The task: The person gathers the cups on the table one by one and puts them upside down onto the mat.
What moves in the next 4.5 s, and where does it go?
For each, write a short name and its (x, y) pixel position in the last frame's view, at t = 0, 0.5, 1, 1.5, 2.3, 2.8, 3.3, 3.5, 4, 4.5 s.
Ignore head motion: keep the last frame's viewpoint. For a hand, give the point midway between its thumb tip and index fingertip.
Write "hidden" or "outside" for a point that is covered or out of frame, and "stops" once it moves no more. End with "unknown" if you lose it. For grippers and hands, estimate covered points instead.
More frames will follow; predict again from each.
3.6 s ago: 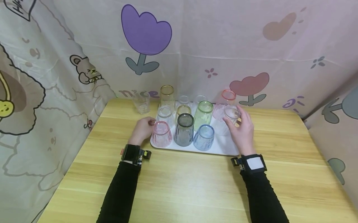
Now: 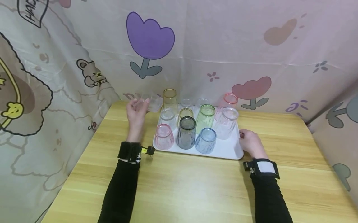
clear faceted glass: (149, 102) (165, 101) (185, 108) (201, 117) (210, 121) (227, 118) (233, 124) (234, 128) (232, 137) (235, 139)
left hand: (143, 99) (160, 100) (180, 107) (194, 115) (196, 116) (181, 108) (159, 108) (156, 114) (159, 123) (160, 125)
right hand: (245, 136) (252, 125) (240, 115) (215, 124) (218, 126) (240, 120) (240, 120) (239, 123) (235, 133) (238, 136)

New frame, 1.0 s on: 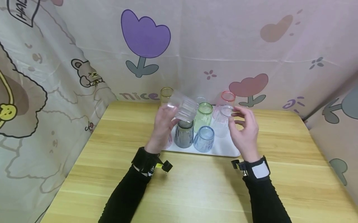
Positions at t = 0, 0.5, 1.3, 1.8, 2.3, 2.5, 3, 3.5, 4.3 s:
clear faceted glass: (183, 107) (199, 116) (207, 120) (225, 116) (231, 122) (232, 126) (230, 135) (233, 137) (225, 143)
left hand: (177, 106) (192, 114) (194, 114) (179, 107) (156, 108) (154, 113) (156, 122) (158, 125) (158, 125)
right hand: (237, 113) (212, 122) (216, 125) (237, 118) (238, 118) (236, 121) (233, 131) (236, 134) (228, 138)

